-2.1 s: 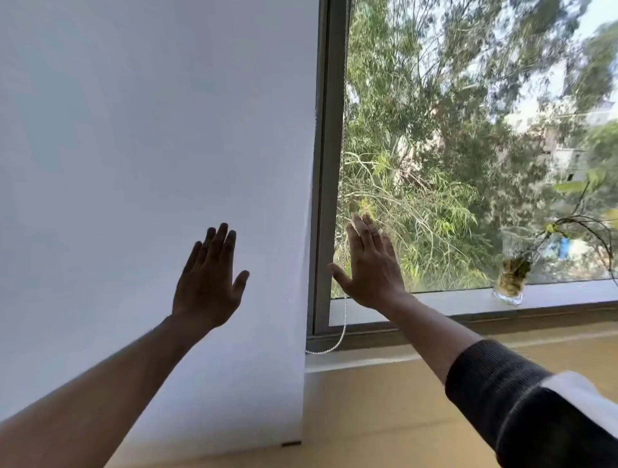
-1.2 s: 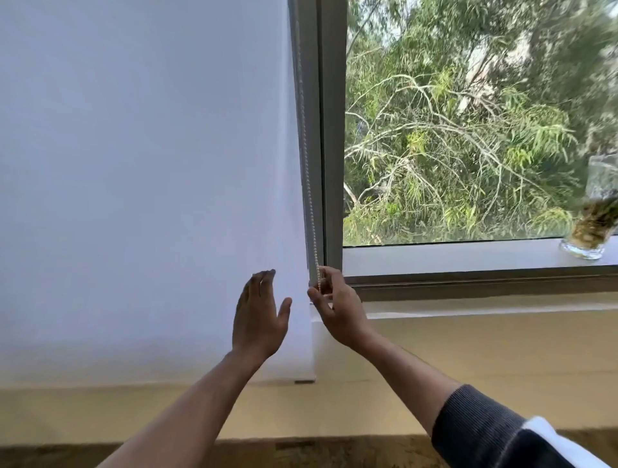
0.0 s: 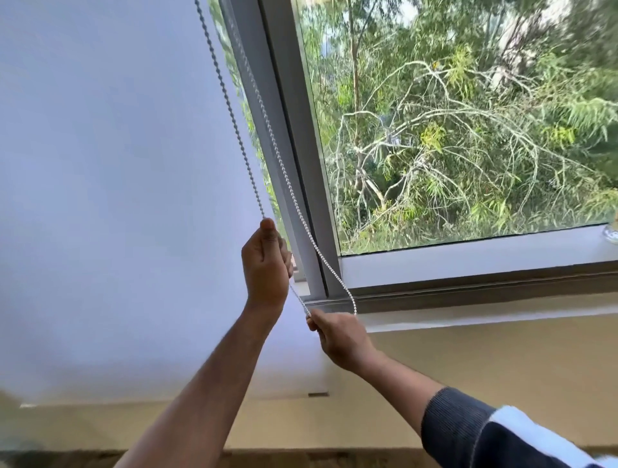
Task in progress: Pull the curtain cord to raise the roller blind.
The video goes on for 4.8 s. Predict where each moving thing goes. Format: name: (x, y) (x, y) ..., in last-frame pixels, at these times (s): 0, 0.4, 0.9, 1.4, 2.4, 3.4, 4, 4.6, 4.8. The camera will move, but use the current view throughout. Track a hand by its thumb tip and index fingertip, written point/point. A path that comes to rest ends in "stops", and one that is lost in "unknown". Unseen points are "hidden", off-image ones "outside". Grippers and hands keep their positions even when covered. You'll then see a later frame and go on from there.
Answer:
white beaded cord loop: (268, 174) (236, 168) (204, 157) (299, 134) (273, 162) (103, 162) (43, 163) (81, 178) (132, 178)
white roller blind: (140, 207) (140, 207) (140, 207) (140, 207) (111, 190) (98, 186) (92, 194) (43, 189) (42, 185)
left hand: (267, 220)/(275, 252) (262, 231)/(272, 263) (245, 246)/(248, 272) (277, 239)/(285, 241) (267, 156)/(243, 146) (203, 190)/(206, 230) (242, 253)/(239, 286) (213, 201)/(261, 215) (199, 140)/(250, 163)
right hand: (319, 323)/(314, 324) (305, 236)/(305, 231) (264, 160)/(263, 164) (318, 196)/(312, 211) (312, 264)/(312, 279) (276, 290)/(272, 300) (206, 165)/(190, 182) (275, 275)/(261, 284) (289, 300)/(274, 308)

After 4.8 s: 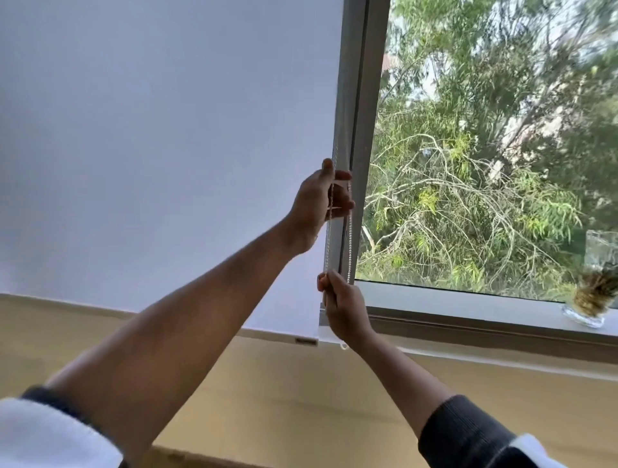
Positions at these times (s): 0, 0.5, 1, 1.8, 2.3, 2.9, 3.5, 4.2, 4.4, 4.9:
white beaded cord loop: (336, 178) (326, 188) (325, 174) (291, 155) (312, 151) (311, 154) (300, 148) (322, 140) (311, 133) (314, 150)
white roller blind: (166, 161) (169, 165) (147, 132) (94, 99) (91, 83) (88, 64) (113, 48) (122, 20) (111, 0) outside
left hand: (327, 164)/(350, 186) (329, 221)/(332, 256) (320, 261)/(320, 287) (264, 153)/(305, 184) (298, 187)/(297, 230) (316, 247)/(314, 283) (298, 215)/(320, 237) (322, 167)/(319, 203) (323, 177)/(335, 208) (327, 220)/(326, 250)
right hand: (331, 289)/(322, 291) (336, 312)/(336, 325) (334, 183)/(321, 176) (288, 262)/(278, 260) (303, 305)/(299, 309) (334, 120)/(301, 140) (329, 192)/(321, 218) (318, 239)/(320, 267) (345, 189)/(326, 209) (326, 129)/(312, 149)

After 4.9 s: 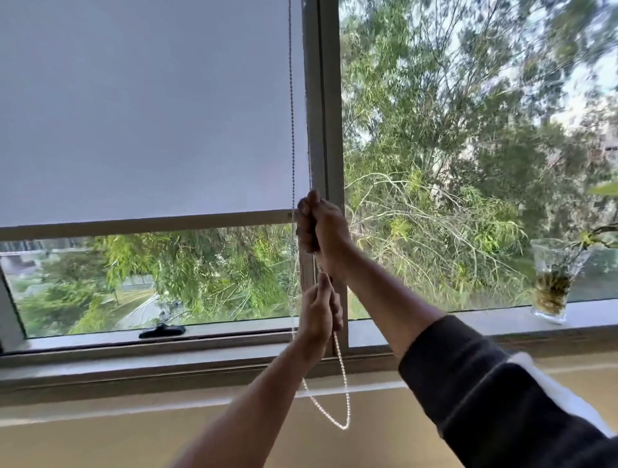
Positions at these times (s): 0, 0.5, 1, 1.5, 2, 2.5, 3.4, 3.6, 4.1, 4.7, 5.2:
white beaded cord loop: (305, 212) (319, 213) (306, 192) (318, 198) (315, 180) (329, 158) (334, 134) (339, 134) (321, 133) (328, 119) (329, 97)
white roller blind: (153, 116) (150, 98) (142, 71) (132, 49) outside outside outside outside outside outside outside
left hand: (324, 273)/(331, 303) (314, 191)/(330, 205) (310, 186)/(316, 221) (324, 211)/(326, 241) (301, 189)/(329, 212) (313, 107)/(322, 150) (303, 152)/(337, 194) (299, 85)/(336, 124) (314, 88)/(316, 125) (328, 118)/(334, 159) (316, 1)/(356, 5)
right hand: (313, 193)/(305, 212) (318, 237)/(313, 259) (318, 254)/(316, 264) (323, 118)/(303, 120) (314, 182)/(309, 197) (323, 219)/(320, 227) (332, 96)/(332, 100) (335, 116)/(322, 130) (332, 160)/(320, 178) (322, 3)/(318, 0) (326, 62)/(322, 83)

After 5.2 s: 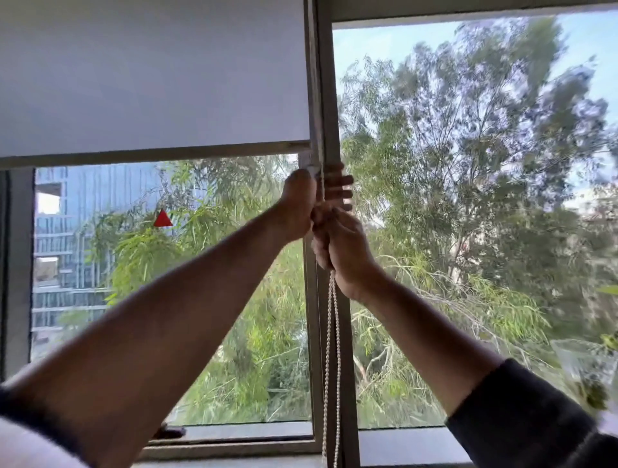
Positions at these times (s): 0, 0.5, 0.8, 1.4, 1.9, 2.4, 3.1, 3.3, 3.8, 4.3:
white beaded cord loop: (324, 232) (326, 223) (320, 222) (320, 219) (328, 197) (327, 206) (327, 220) (325, 206) (328, 194) (322, 188)
white roller blind: (153, 80) (157, 62) (137, 49) (112, 29) outside outside outside outside outside outside
left hand: (315, 172)/(342, 175) (326, 177)/(331, 214) (326, 198)/(336, 237) (288, 180)/(321, 208) (322, 99)/(345, 120) (331, 177)/(343, 198) (294, 169)/(328, 200) (311, 126)/(341, 159) (321, 157)/(324, 184) (323, 187)/(324, 216)
right hand: (322, 209)/(318, 227) (338, 243)/(330, 266) (332, 155)/(309, 171) (315, 153)/(305, 155) (333, 213)/(328, 222) (347, 144)/(324, 158) (325, 166)/(324, 171) (322, 193)/(321, 205) (329, 230)/(324, 227) (319, 113)/(300, 110)

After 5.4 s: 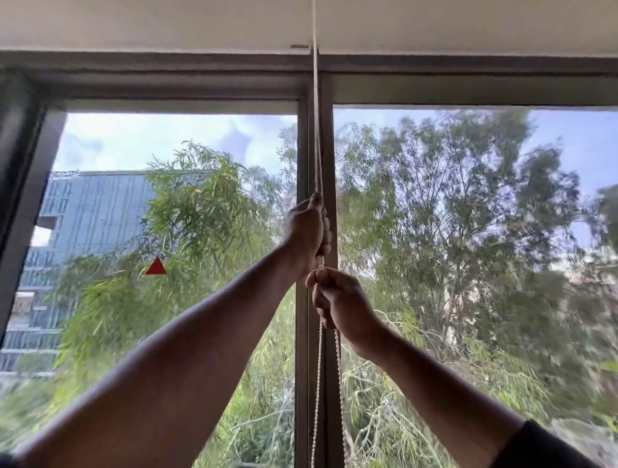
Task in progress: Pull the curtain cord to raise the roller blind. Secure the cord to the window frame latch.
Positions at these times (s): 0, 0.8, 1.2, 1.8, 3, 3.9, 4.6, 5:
white beaded cord loop: (321, 236) (323, 254) (307, 344) (313, 385) (292, 426) (276, 432) (244, 441) (281, 452)
white roller blind: (156, 26) (150, 41) hidden hidden hidden hidden hidden hidden
left hand: (318, 195)/(318, 216) (326, 247)/(329, 276) (318, 342)/(318, 377) outside outside outside outside outside
right hand: (318, 278)/(307, 287) (322, 206)/(323, 207) (313, 294)/(301, 290) (313, 447)/(305, 459) outside outside outside outside

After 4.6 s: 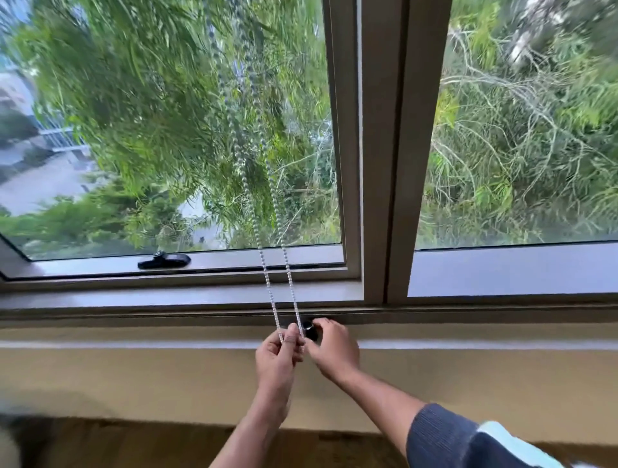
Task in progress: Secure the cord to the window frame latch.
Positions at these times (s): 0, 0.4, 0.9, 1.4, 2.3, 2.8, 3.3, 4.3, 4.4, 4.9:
white beaded cord loop: (264, 193) (319, 199) (341, 192) (348, 183) (335, 184) (319, 187) (288, 201) (348, 189) (364, 188) (372, 194)
black oblong cord clip: (310, 332) (326, 334) (345, 357) (345, 360) (333, 350) (314, 346) (264, 356) (288, 348) (295, 346) (306, 346)
small shiny clip cap: (292, 338) (292, 338) (292, 338) (292, 338) (292, 338) (292, 337) (292, 336) (290, 331) (295, 325) (308, 333)
left hand: (294, 328)/(303, 340) (304, 359)/(303, 351) (339, 354)/(337, 354) (346, 350)/(354, 343) (327, 337)/(346, 333) (309, 331)/(328, 330) (260, 341)/(276, 342) (280, 331)/(295, 331) (287, 329)/(301, 326) (304, 339)/(314, 330)
right hand: (303, 336)/(313, 319) (316, 337)/(324, 330) (335, 360)/(345, 354) (342, 363)/(346, 351) (344, 331)/(342, 338) (320, 334)/(321, 338) (301, 335)/(290, 327) (295, 338)/(293, 323) (303, 331)/(300, 316) (317, 336)/(312, 323)

